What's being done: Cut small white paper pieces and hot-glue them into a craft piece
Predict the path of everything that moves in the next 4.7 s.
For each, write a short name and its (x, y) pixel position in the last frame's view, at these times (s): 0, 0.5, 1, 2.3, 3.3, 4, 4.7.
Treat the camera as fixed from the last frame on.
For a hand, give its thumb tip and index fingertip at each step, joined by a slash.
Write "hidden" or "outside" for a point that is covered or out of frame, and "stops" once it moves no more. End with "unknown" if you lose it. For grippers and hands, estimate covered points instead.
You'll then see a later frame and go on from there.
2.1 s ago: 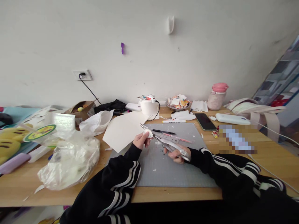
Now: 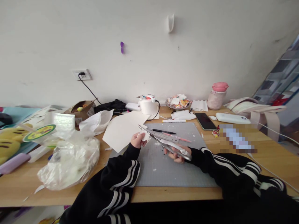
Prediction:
left hand: (146, 132)/(141, 142) (145, 132)/(140, 141) (144, 131)/(141, 140) (144, 129)/(141, 137) (143, 128)/(142, 134) (147, 130)/(145, 137) (146, 130)/(145, 137)
right hand: (172, 150)/(166, 153) (170, 156)/(166, 153) (170, 157)/(166, 153) (170, 154)/(166, 153) (169, 155)/(166, 153) (168, 153)/(166, 153) (167, 153)/(166, 153)

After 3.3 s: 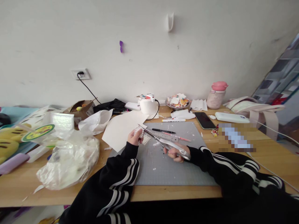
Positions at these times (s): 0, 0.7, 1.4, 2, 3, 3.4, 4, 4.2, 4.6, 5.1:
small white paper piece: (142, 134) (144, 135) (146, 135) (144, 134) (141, 131) (140, 130) stops
right hand: (169, 154)/(166, 153) (168, 152)/(166, 152) (167, 152)/(166, 152) (167, 152)/(166, 152) (167, 151)/(166, 152) (171, 146)/(168, 151) (171, 146)/(168, 151) (170, 147)/(167, 152) (168, 150)/(167, 152) (167, 151)/(167, 152)

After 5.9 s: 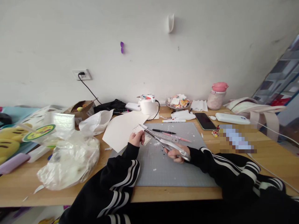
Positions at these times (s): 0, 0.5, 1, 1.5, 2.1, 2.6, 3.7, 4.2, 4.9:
right hand: (168, 155)/(167, 152) (168, 156)/(167, 153) (169, 155)/(167, 153) (169, 155)/(167, 152) (169, 156)/(167, 152) (168, 154)/(167, 153) (172, 148)/(167, 152) (171, 149)/(166, 153) (169, 153)/(167, 153)

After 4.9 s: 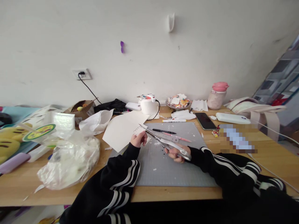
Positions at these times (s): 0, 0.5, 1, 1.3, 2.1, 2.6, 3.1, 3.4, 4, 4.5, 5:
left hand: (145, 130)/(143, 138) (145, 130)/(144, 137) (145, 130)/(143, 138) (144, 130)/(140, 137) (144, 129)/(143, 137) (144, 129)/(145, 136) (146, 130)/(146, 136) (147, 131)/(149, 136) (148, 131)/(150, 137) (147, 129)/(149, 136) (145, 129)/(147, 135)

